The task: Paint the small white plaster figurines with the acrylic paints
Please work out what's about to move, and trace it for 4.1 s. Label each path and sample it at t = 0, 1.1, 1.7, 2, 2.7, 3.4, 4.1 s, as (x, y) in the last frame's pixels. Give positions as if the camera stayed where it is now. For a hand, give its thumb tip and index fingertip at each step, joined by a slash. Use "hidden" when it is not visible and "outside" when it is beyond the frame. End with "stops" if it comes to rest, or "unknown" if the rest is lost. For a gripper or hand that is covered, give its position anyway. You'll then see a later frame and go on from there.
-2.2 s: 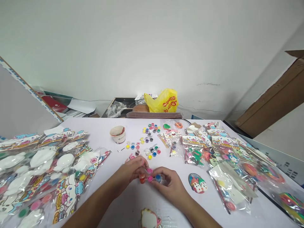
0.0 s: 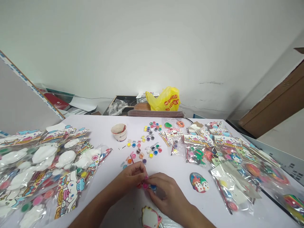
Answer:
strip of orange, pink and blue paint pots: (146, 186) (144, 186) (146, 185) (146, 186) (146, 186) (149, 185) (160, 167)
left hand: (149, 174)/(145, 178) (145, 176)/(140, 178) (146, 174)/(140, 178) (145, 175)/(140, 178) (145, 171)/(140, 176) (145, 170)/(143, 173) (142, 169)/(142, 171)
right hand: (149, 191)/(141, 185) (146, 190)/(143, 185) (144, 191)/(142, 183) (144, 189)/(142, 185) (144, 190)/(144, 186) (147, 189)/(149, 185) (162, 169)/(163, 170)

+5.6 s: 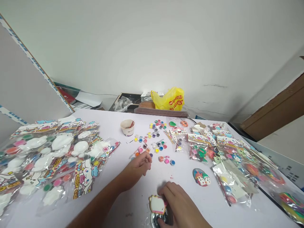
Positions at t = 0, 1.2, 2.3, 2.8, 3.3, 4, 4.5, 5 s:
white plaster figurine with yellow and pink edges: (157, 204) (157, 204) (158, 202) (158, 200) (168, 169) (163, 172) stops
left hand: (150, 164)/(150, 165) (154, 180)/(156, 181) (154, 176)/(154, 179) (154, 175)/(154, 178) (156, 169)/(156, 173) (163, 169)/(159, 174) (159, 167)/(155, 171) (159, 168)/(154, 169)
right hand: (164, 222)/(158, 199) (173, 204)/(166, 204) (165, 215)/(157, 198) (167, 211)/(161, 199) (170, 173)/(166, 175) (165, 178)/(165, 171) (166, 178)/(167, 173) (167, 177)/(168, 173)

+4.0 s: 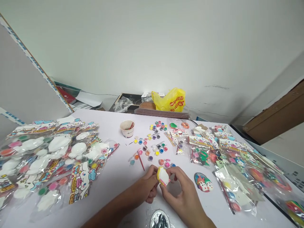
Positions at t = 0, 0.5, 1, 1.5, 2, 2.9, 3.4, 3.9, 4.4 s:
white plaster figurine with yellow and pink edges: (163, 177) (163, 177) (165, 177) (165, 174) (167, 174) (168, 172) (164, 181) (163, 183) (162, 183)
left hand: (164, 173)/(159, 178) (159, 171)/(155, 175) (159, 173)/(154, 173) (159, 174)/(157, 178) (162, 175)/(158, 178) (163, 172)/(164, 204) (159, 176)/(161, 173) (162, 175)/(158, 185) (161, 178)/(157, 185)
right hand: (166, 183)/(166, 176) (166, 184)/(167, 178) (167, 183)/(169, 178) (167, 180)/(169, 178) (167, 179)/(171, 179) (168, 178)/(171, 177) (169, 189)/(166, 181) (168, 190)/(164, 180) (168, 192)/(162, 181)

